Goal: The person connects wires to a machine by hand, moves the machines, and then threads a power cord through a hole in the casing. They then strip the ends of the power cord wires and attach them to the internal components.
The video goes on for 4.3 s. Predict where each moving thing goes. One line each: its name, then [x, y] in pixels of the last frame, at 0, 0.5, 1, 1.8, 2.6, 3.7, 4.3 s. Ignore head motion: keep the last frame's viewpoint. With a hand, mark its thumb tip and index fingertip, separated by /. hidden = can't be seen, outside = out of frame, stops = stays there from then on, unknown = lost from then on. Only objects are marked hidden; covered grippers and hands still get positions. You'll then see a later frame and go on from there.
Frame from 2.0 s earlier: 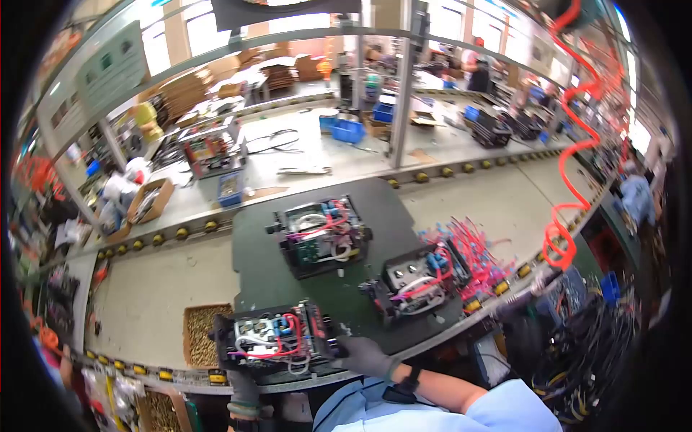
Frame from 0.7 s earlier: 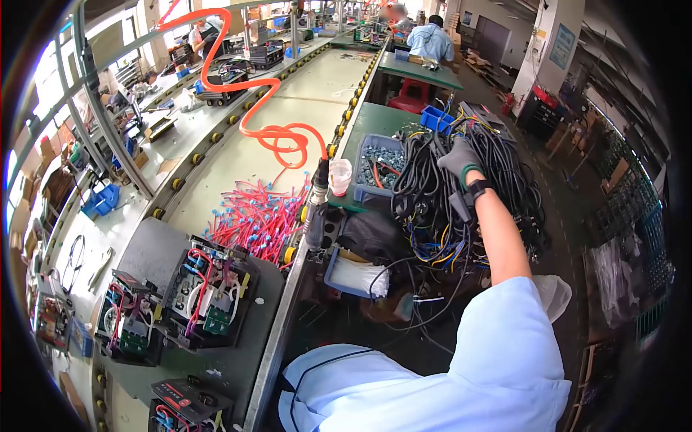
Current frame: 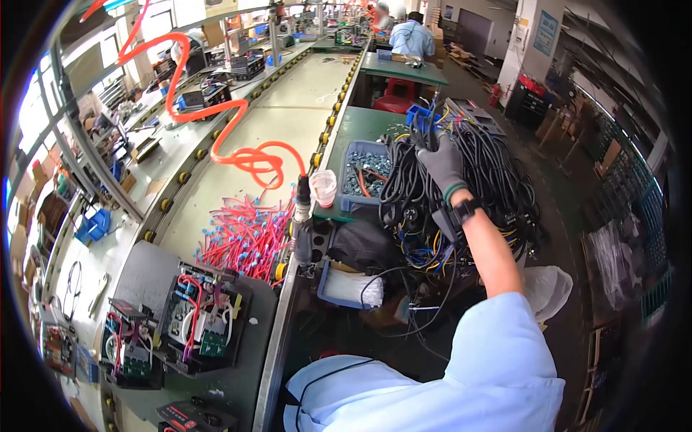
black power cord with plug: [425, 151] [235, 362] [64, 361] [88, 383] hidden hidden hidden
bunch of black power cords: hidden hidden [494, 175] [486, 169] [480, 165] [202, 209] hidden
left hand: outside/[168, 415] [325, 377]/[289, 336] outside/[185, 418] outside outside/[178, 424] outside unknown
right hand: [423, 152]/[436, 135] [290, 376]/[258, 331] [488, 162]/[503, 155] [488, 156]/[495, 149] [479, 153]/[484, 147] [224, 178]/[182, 135] unknown

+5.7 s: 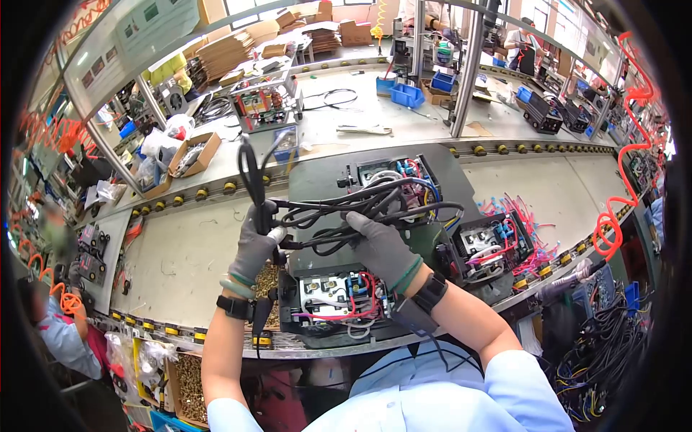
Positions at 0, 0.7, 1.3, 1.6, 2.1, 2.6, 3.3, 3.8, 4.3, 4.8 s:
black power cord with plug: [257, 194] [178, 270] [257, 317] [257, 323] [285, 320] [238, 339] [248, 365] [219, 360] stops
bunch of black power cords: [362, 211] [376, 219] [375, 244] stops
left hand: [284, 232]/[274, 211] [214, 289]/[200, 273] [224, 317]/[218, 303] [245, 324]/[234, 293] [291, 319]/[298, 313] [245, 338]/[244, 323] [236, 359]/[245, 353] [239, 350]/[251, 342] [236, 357]/[239, 350] [256, 352]/[261, 345]
right hand: [351, 219]/[346, 212] [406, 225]/[394, 212] [315, 244]/[300, 251] [284, 291]/[273, 295] [291, 262]/[279, 257] [254, 347]/[241, 331] [260, 372]/[268, 372] [274, 365]/[274, 371] [272, 375]/[281, 381] [273, 364]/[278, 371]

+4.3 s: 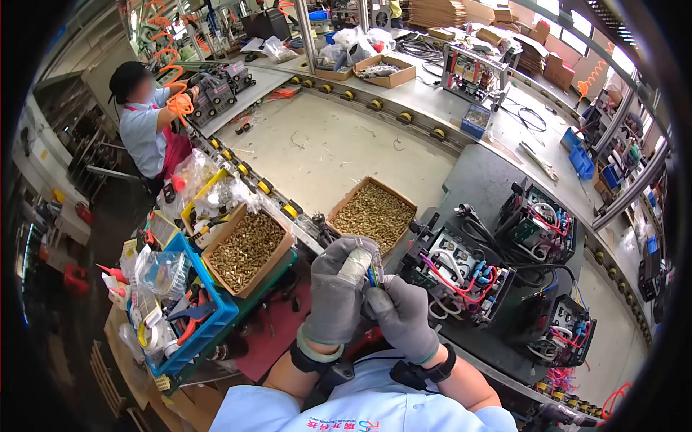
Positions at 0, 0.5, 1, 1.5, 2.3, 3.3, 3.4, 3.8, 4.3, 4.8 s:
black power cord with plug: [330, 238] [336, 240] [338, 240] [334, 235] [328, 228] [325, 233] [325, 229] [344, 244] [353, 244] [349, 248]
left hand: [362, 251]/[371, 248] [383, 261]/[394, 258] [371, 262]/[381, 254] [353, 266]/[363, 252] [357, 259]/[348, 250] [356, 251]/[366, 249] [358, 243]/[383, 241] [406, 258]/[415, 253] [396, 272]/[402, 273] [397, 263]/[400, 267]
right hand: [372, 291]/[369, 302] [383, 282]/[377, 291] [383, 299]/[373, 310] [360, 292]/[359, 296] [361, 287]/[352, 291] [364, 288]/[359, 293] [371, 281]/[365, 280] [407, 247]/[406, 246] [416, 247]/[404, 249] [412, 248]/[397, 241]

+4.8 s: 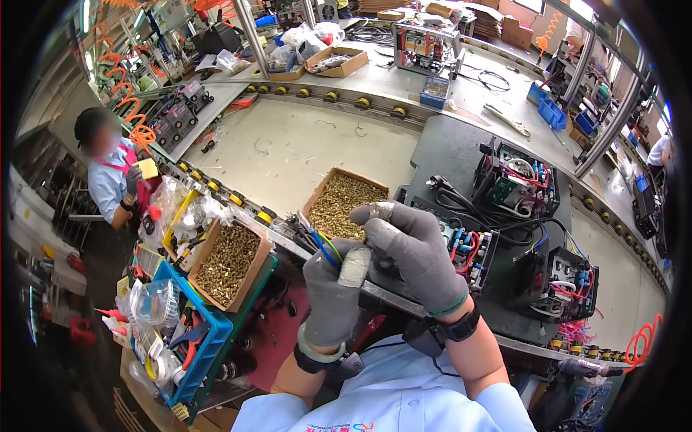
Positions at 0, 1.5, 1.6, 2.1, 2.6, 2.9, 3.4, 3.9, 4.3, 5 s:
black power cord with plug: [308, 240] [317, 239] [319, 239] [318, 238] [324, 235] [314, 227] [325, 235] [326, 230] [333, 233] [331, 228]
left hand: [362, 246]/[367, 250] [378, 250]/[382, 258] [379, 251]/[383, 257] [379, 252]/[383, 256] [372, 252]/[381, 259] [341, 245]/[350, 263] [358, 259]/[364, 266] [363, 251]/[368, 249] [377, 269]/[374, 258] [358, 253]/[370, 264]
right hand: [371, 228]/[356, 224] [378, 228]/[365, 236] [380, 224]/[366, 230] [384, 236]/[375, 233] [391, 228]/[372, 231] [356, 234]/[335, 232] [355, 228]/[354, 235] [371, 235]/[353, 232] [373, 234]/[372, 239] [373, 236]/[347, 234]

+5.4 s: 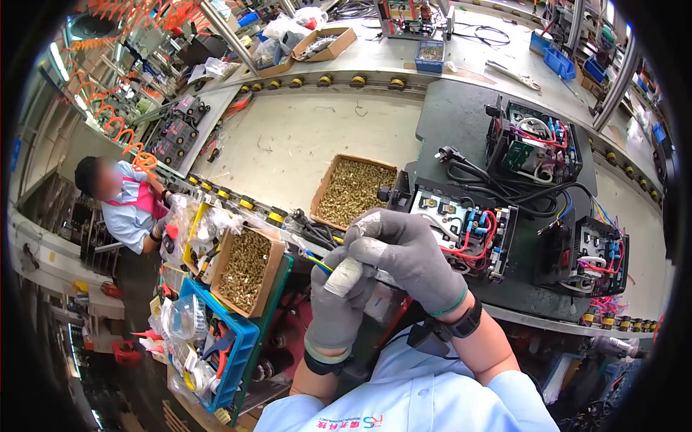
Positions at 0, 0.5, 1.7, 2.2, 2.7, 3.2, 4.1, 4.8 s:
black power cord with plug: [318, 233] [317, 236] [311, 242] [305, 234] [310, 242] [308, 251] [298, 254] [294, 249]
left hand: [349, 254]/[358, 270] [373, 271]/[381, 271] [345, 268]/[358, 281] [330, 269]/[344, 288] [353, 282]/[358, 271] [350, 270]/[362, 277] [381, 270]/[395, 229] [369, 245]/[381, 220]
right hand: [357, 240]/[342, 232] [369, 226]/[366, 228] [372, 208]/[371, 220] [338, 249]/[321, 251] [339, 266]/[339, 263] [417, 187]/[386, 200] [377, 253]/[369, 228] [385, 248]/[375, 222]

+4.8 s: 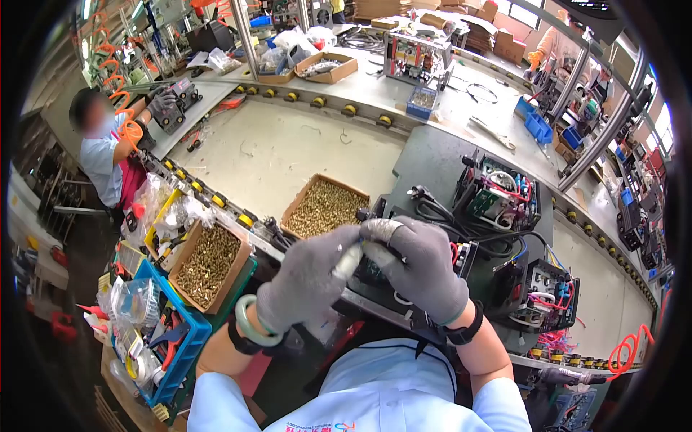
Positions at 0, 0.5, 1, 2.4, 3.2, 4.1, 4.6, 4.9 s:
black power cord with plug: [287, 243] [308, 268] [288, 237] [286, 211] stops
left hand: [356, 249]/[368, 231] [360, 213]/[362, 211] [287, 103]/[294, 104] [345, 260]/[355, 244] [339, 253]/[347, 244] [330, 241]/[336, 248] [327, 243]/[336, 244] [328, 247]/[330, 238]
right hand: [368, 255]/[365, 231] [379, 216]/[380, 206] [410, 210]/[411, 179] [356, 257]/[347, 241] [348, 258]/[340, 237] [345, 249]/[335, 235] [344, 253]/[340, 239] [343, 239]/[341, 233]

